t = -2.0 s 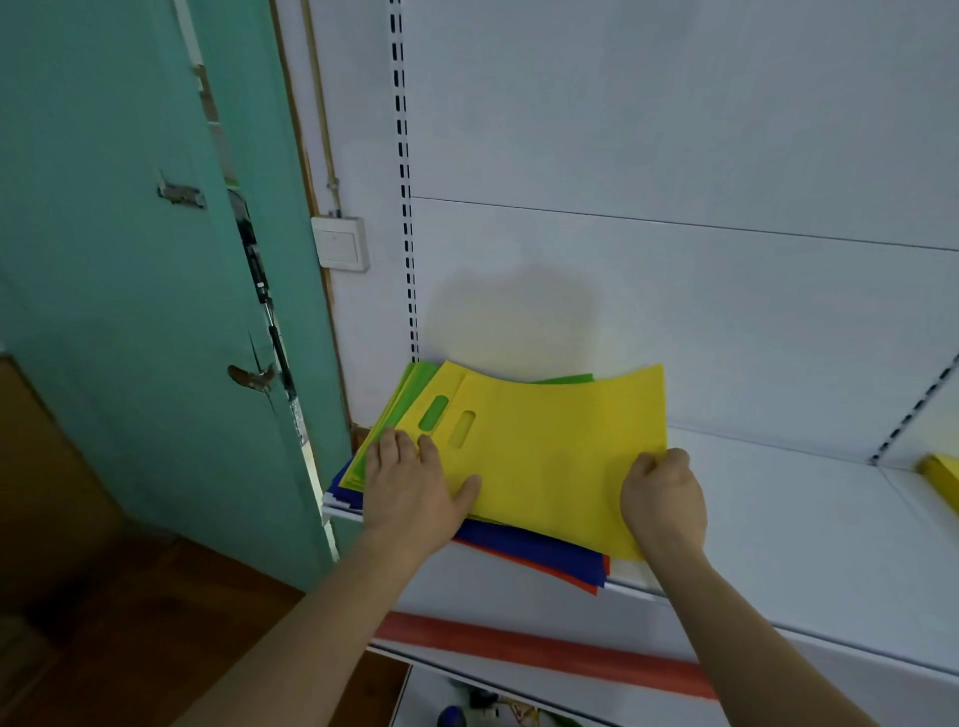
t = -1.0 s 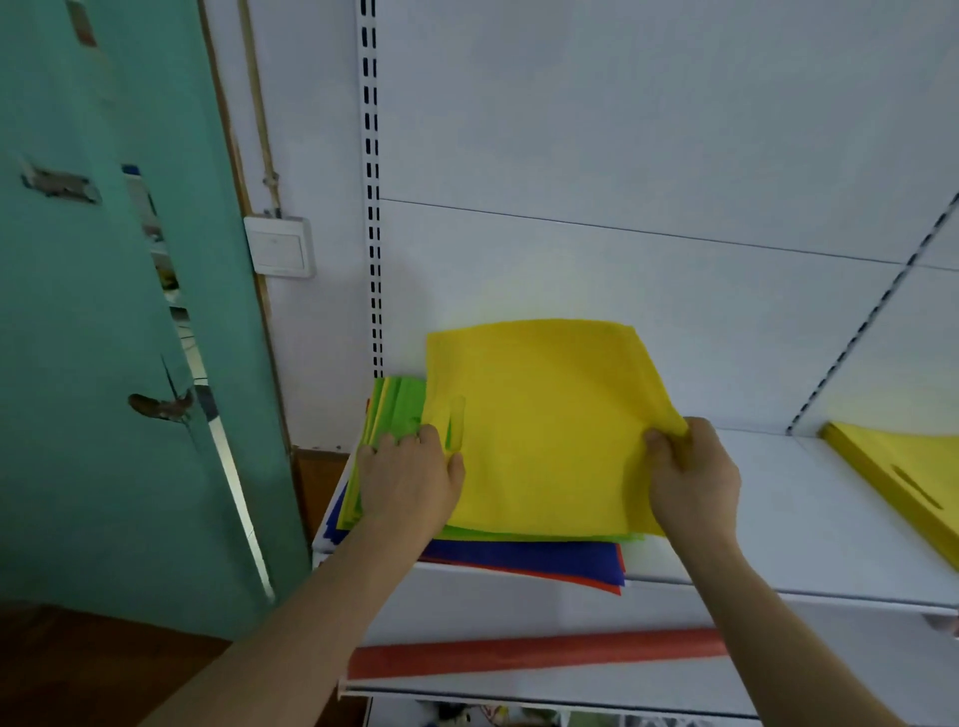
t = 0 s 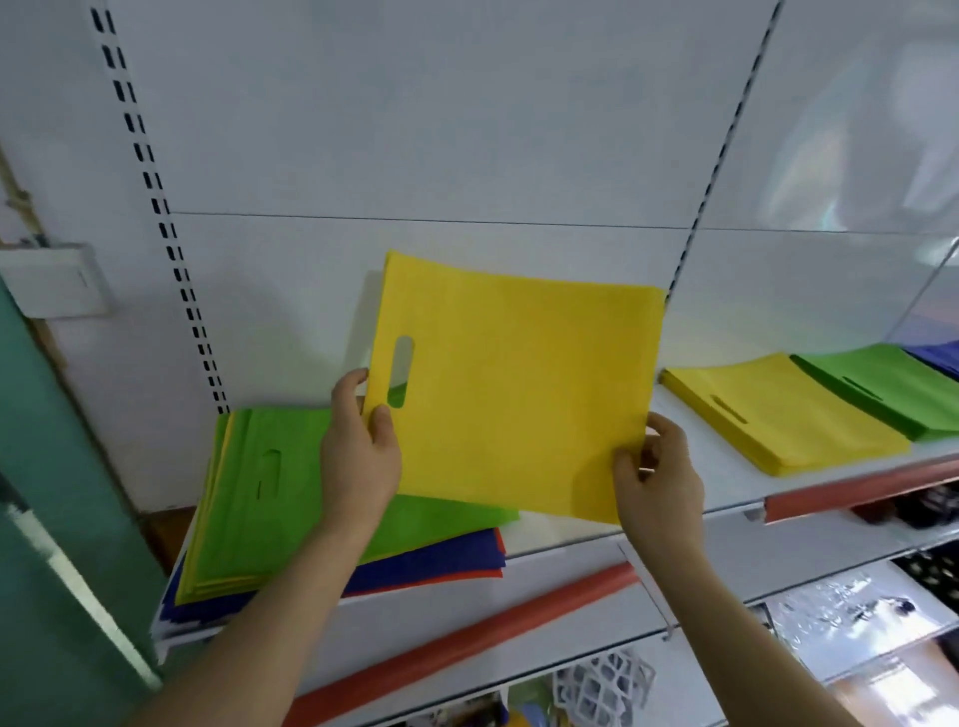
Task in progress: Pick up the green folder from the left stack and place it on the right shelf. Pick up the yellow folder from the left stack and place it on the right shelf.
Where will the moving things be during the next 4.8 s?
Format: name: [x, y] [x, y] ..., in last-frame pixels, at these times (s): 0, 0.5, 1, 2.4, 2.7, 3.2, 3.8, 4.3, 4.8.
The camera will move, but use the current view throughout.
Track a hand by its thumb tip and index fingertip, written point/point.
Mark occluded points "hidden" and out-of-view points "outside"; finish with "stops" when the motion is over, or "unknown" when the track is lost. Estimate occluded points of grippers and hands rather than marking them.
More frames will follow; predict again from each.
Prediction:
yellow bag-like folders with handle cutout: [517, 393] [736, 449] [826, 464] [707, 426] [712, 424] [725, 397] stops
left hand: [378, 409]/[364, 380] [646, 441]/[646, 420] [775, 455]/[770, 429] [731, 430]/[704, 431] [741, 426]/[701, 417] [713, 455]/[670, 438] [553, 578]/[483, 552] [365, 543]/[294, 523] [341, 512]/[272, 495]
right hand: [627, 455]/[640, 427] [929, 541]/[913, 516] outside [824, 426]/[822, 422] [830, 420]/[822, 406] [800, 431]/[779, 407] [646, 528]/[630, 478] [468, 493]/[473, 450] [432, 494]/[438, 463]

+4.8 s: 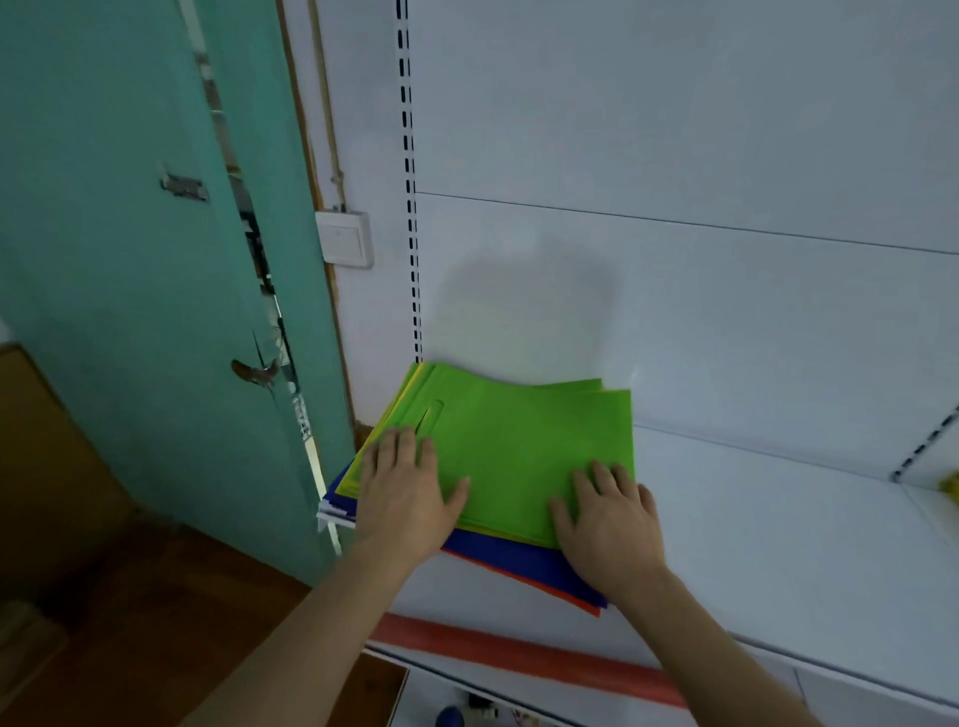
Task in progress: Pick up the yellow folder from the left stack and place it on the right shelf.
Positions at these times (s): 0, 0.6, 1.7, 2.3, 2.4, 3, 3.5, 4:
green bag-like folders with handle cutout: [509, 453] [539, 464] [553, 458] [588, 451] [584, 445] [648, 424] outside outside
left hand: [468, 476]/[424, 439] [485, 486]/[461, 450] [472, 474]/[442, 432] [476, 457]/[441, 435] [488, 443]/[461, 415] [509, 425]/[519, 428] [709, 504]/[726, 440] outside
right hand: [556, 498]/[576, 471] [635, 509]/[661, 487] [662, 510]/[658, 500] [701, 489]/[705, 465] [696, 489]/[695, 467] [749, 565]/[744, 551] outside unknown

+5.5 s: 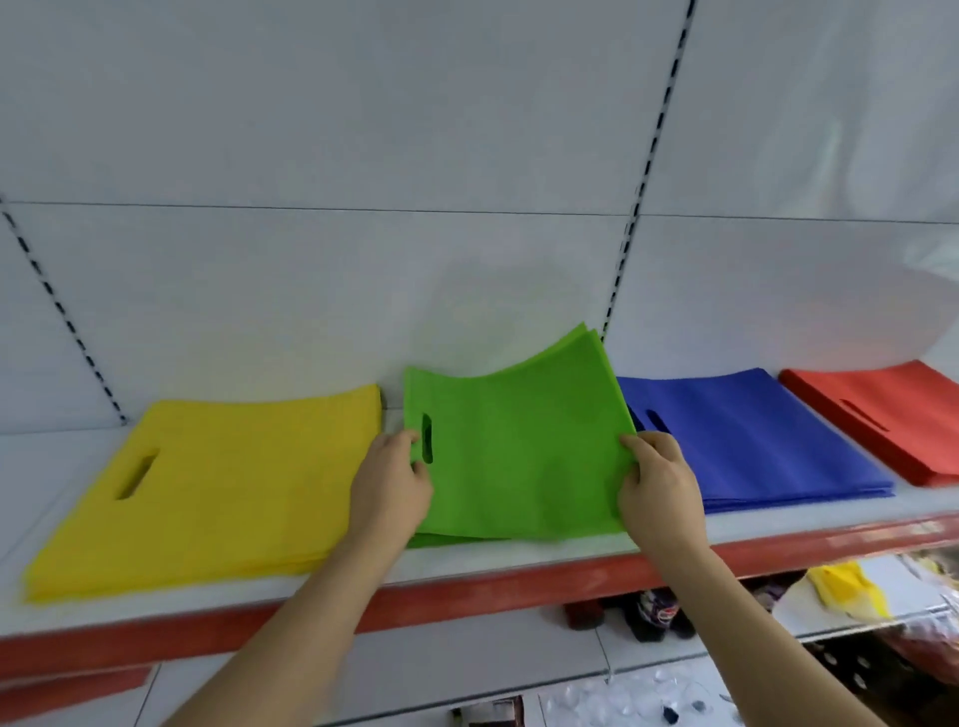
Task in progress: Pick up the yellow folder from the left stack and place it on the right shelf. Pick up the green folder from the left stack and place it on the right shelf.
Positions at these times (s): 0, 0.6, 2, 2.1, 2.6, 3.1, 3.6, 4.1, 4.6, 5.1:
green bag-like folders with handle cutout: [517, 447] [512, 455] [441, 446] stops
left hand: [415, 464]/[412, 433] [439, 475]/[420, 461] outside outside outside outside outside outside outside outside
right hand: [640, 483]/[628, 449] [592, 479]/[612, 447] outside/[58, 538] outside outside outside outside outside outside outside

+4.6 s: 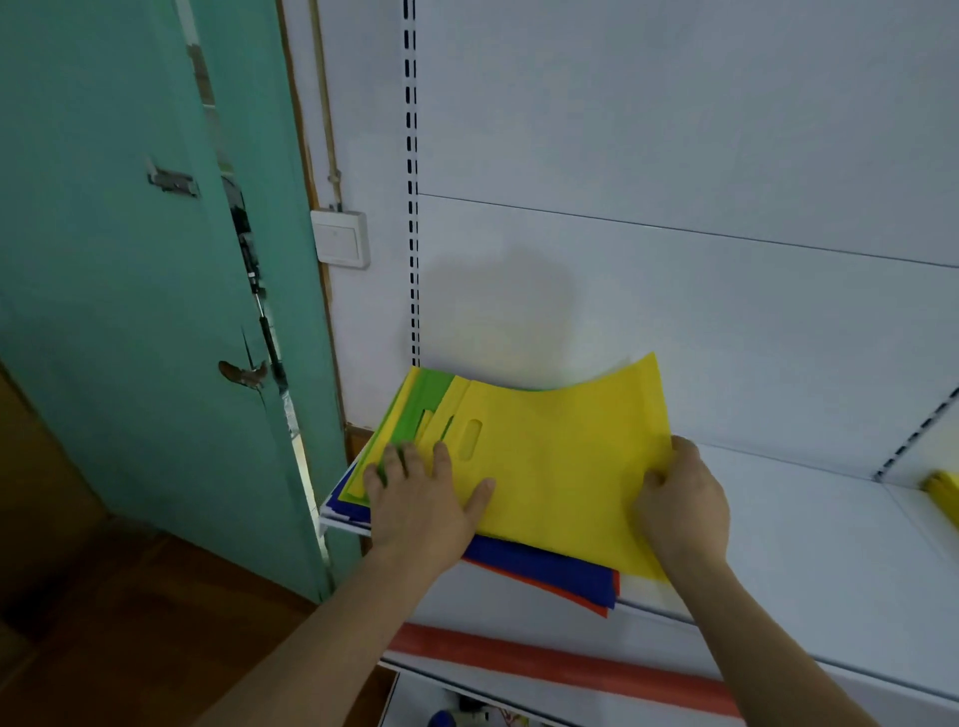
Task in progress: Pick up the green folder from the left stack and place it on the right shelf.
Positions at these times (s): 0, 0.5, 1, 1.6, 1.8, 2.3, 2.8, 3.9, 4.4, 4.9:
yellow bag-like folders with handle cutout: [554, 468] [601, 418] [638, 406] outside outside outside outside outside stops
left hand: [487, 483]/[433, 445] [475, 412]/[479, 398] [498, 402]/[508, 410] [849, 530]/[865, 500] outside outside outside outside/[920, 550] [721, 649]/[649, 583] [497, 546]/[448, 511]
right hand: [664, 486]/[664, 458] [704, 456]/[712, 465] [746, 519]/[746, 538] outside outside outside outside outside [922, 678]/[895, 600] [613, 530]/[623, 486]

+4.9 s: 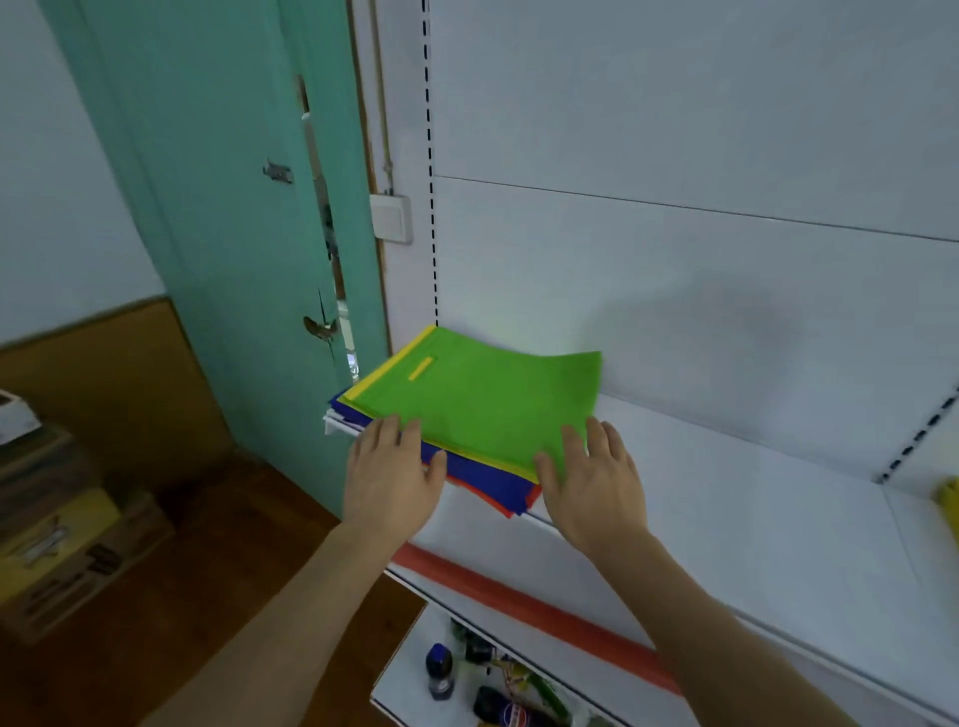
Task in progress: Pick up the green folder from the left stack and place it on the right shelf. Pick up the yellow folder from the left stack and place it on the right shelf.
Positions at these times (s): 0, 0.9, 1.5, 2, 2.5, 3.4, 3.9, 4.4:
green bag-like folders with handle cutout: [482, 397] [503, 406] [498, 402] [531, 384] [591, 366] outside hidden outside
left hand: [440, 451]/[414, 423] [455, 423]/[444, 407] [450, 422]/[429, 391] [443, 408]/[420, 386] [483, 367]/[488, 355] [958, 627]/outside outside outside
right hand: [542, 459]/[571, 432] [555, 446]/[600, 464] [584, 451]/[586, 447] [636, 438]/[636, 433] [678, 469]/[688, 453] outside unknown

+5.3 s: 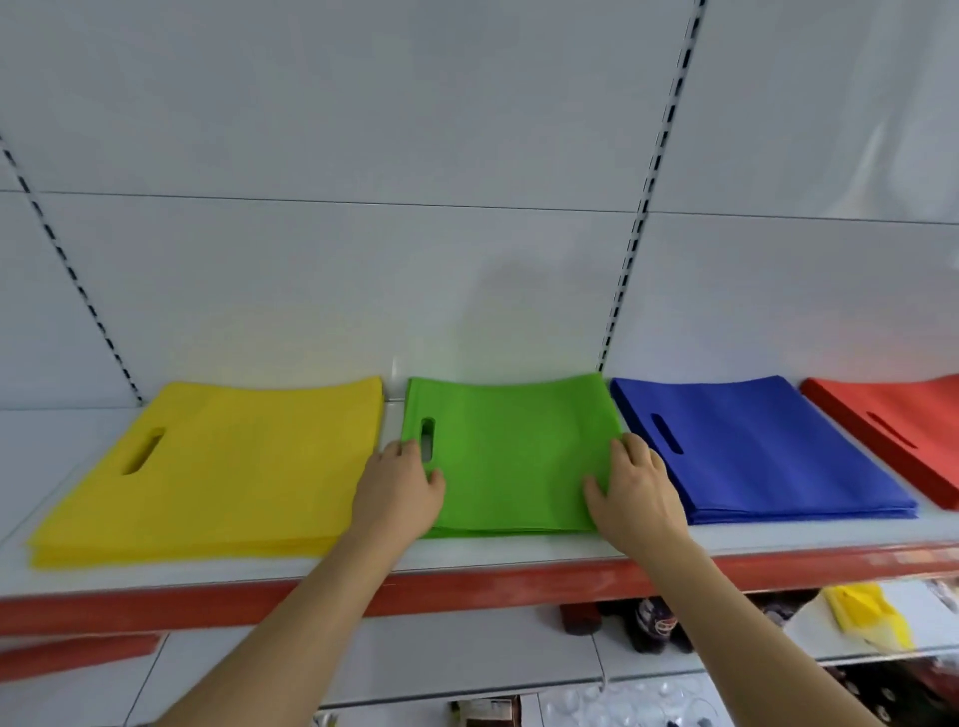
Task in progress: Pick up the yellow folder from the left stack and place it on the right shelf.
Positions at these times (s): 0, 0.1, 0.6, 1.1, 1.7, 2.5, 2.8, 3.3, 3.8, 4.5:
left hand: [436, 469]/[413, 451] [435, 470]/[414, 451] [431, 466]/[403, 440] [175, 546]/[127, 495] outside outside outside outside outside outside
right hand: [590, 482]/[618, 448] [590, 478]/[620, 446] [568, 475]/[596, 442] [290, 530]/[349, 462] outside outside outside outside outside outside

